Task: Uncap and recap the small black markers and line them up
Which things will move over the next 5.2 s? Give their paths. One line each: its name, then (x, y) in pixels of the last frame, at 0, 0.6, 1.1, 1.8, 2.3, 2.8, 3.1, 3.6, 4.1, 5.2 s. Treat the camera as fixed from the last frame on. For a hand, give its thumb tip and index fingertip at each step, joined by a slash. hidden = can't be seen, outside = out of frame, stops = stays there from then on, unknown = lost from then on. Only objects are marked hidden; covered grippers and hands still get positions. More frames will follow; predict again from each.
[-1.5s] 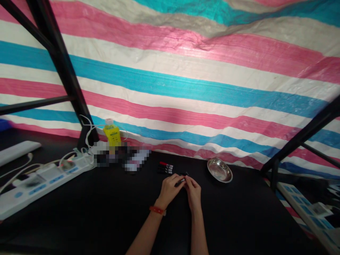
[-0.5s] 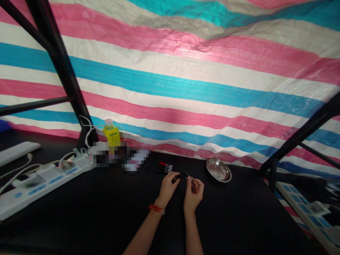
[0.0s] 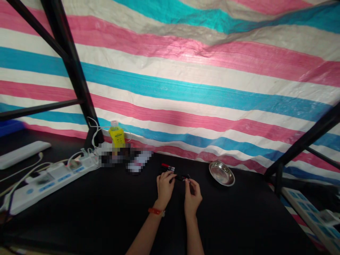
small black marker: (179, 178) (176, 181) (169, 180) (165, 178) stops
left hand: (173, 178)/(177, 176) (175, 183)/(181, 180) (167, 181)/(174, 177) (164, 180)/(169, 176) (182, 189)/(189, 182) (183, 191)/(189, 184) (179, 188)/(184, 185) (177, 187)/(181, 183) (167, 196)/(169, 193) (165, 200)/(172, 194)
right hand: (187, 182)/(189, 180) (178, 183)/(179, 184) (179, 183)/(179, 180) (187, 185)/(187, 181) (194, 185)/(195, 180) (192, 182)/(193, 179) (192, 182)/(192, 180) (195, 181)/(194, 180) (198, 178)/(197, 176) (193, 177)/(191, 177)

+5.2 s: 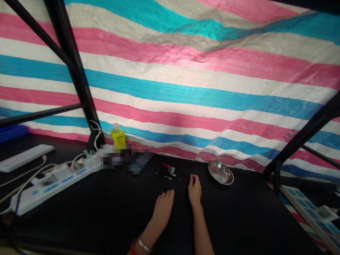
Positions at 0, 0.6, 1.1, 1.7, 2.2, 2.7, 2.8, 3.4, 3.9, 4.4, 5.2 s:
left hand: (165, 200)/(172, 194) (184, 181)/(188, 182) (182, 179)/(185, 180) (173, 171)/(173, 172) (172, 171)/(172, 171) (175, 172)/(175, 172) (176, 172)/(175, 172) (171, 173)/(166, 166) (174, 175)/(163, 165) (173, 174)/(163, 165) (167, 170)/(165, 169)
right hand: (192, 177)/(190, 177) (196, 175)/(195, 174) (192, 176)/(191, 175) (183, 178)/(182, 176) (181, 178)/(180, 176) (180, 178)/(178, 176) (179, 179)/(178, 176) (182, 177)/(181, 175) (182, 177)/(181, 175) (183, 176)/(182, 174) (185, 176)/(184, 174)

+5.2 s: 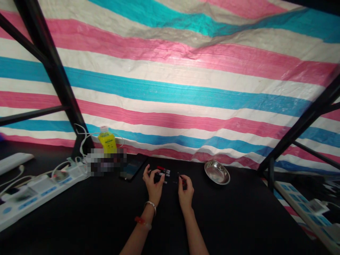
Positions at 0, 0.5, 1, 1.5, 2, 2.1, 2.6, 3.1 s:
small black marker: (159, 175) (170, 178) (169, 176) (170, 177) (171, 179) (171, 180) (170, 179) (165, 178)
left hand: (162, 174)/(160, 172) (174, 179)/(171, 178) (172, 177)/(169, 174) (170, 178)/(172, 174) (173, 181)/(176, 173) (173, 181)/(176, 173) (169, 178)/(173, 174) (163, 180)/(168, 176)
right hand: (181, 179)/(180, 177) (180, 180)/(178, 177) (180, 180)/(179, 177) (177, 182)/(176, 173) (175, 182)/(175, 175) (177, 182)/(175, 176) (175, 180)/(174, 178) (172, 183)/(169, 178)

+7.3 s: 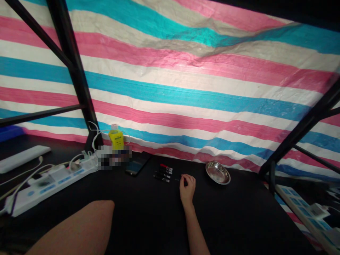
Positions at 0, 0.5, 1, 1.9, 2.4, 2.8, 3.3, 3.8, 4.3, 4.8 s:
right hand: (184, 177)/(181, 176) (192, 180)/(190, 178) (189, 185)/(191, 182) (182, 179)/(183, 175) (184, 177)/(184, 176) (180, 179)/(178, 176) (181, 178)/(178, 176) (182, 177)/(182, 176) (188, 175)/(186, 175) (188, 176)/(187, 174)

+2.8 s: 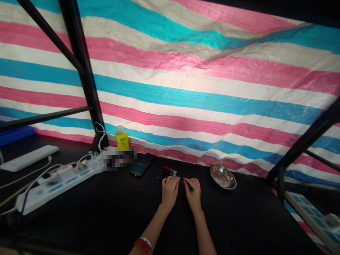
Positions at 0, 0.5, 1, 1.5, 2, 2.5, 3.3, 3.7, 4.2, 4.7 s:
small black marker: (169, 174) (169, 174) (169, 174) (169, 174) (169, 174) (170, 176) (179, 178) stops
left hand: (178, 181)/(181, 178) (179, 183)/(184, 180) (183, 185)/(183, 174) (173, 174)/(165, 167) (175, 176)/(162, 167) (174, 175)/(164, 166) (182, 184)/(181, 175) (182, 181)/(180, 175) (181, 180)/(179, 176) (178, 182)/(182, 176)
right hand: (185, 182)/(183, 179) (186, 181)/(183, 179) (187, 179)/(187, 179) (193, 178)/(191, 178) (193, 179)/(192, 177) (192, 178)/(193, 178) (190, 179)/(191, 178) (190, 179)/(191, 178) (187, 180)/(188, 178) (181, 184)/(182, 180)

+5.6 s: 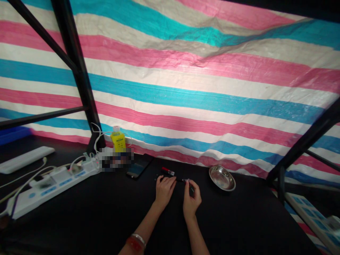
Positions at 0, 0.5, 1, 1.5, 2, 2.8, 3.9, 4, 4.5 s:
small black marker: (180, 180) (181, 181) (181, 181) (181, 181) (180, 181) (181, 179) (166, 176) stops
left hand: (174, 181)/(178, 179) (176, 183)/(180, 181) (179, 184)/(180, 183) (177, 182)/(178, 181) (177, 182)/(178, 180) (177, 183)/(183, 178) (174, 179)/(180, 179) (181, 184)/(187, 181) (186, 188)/(191, 185)

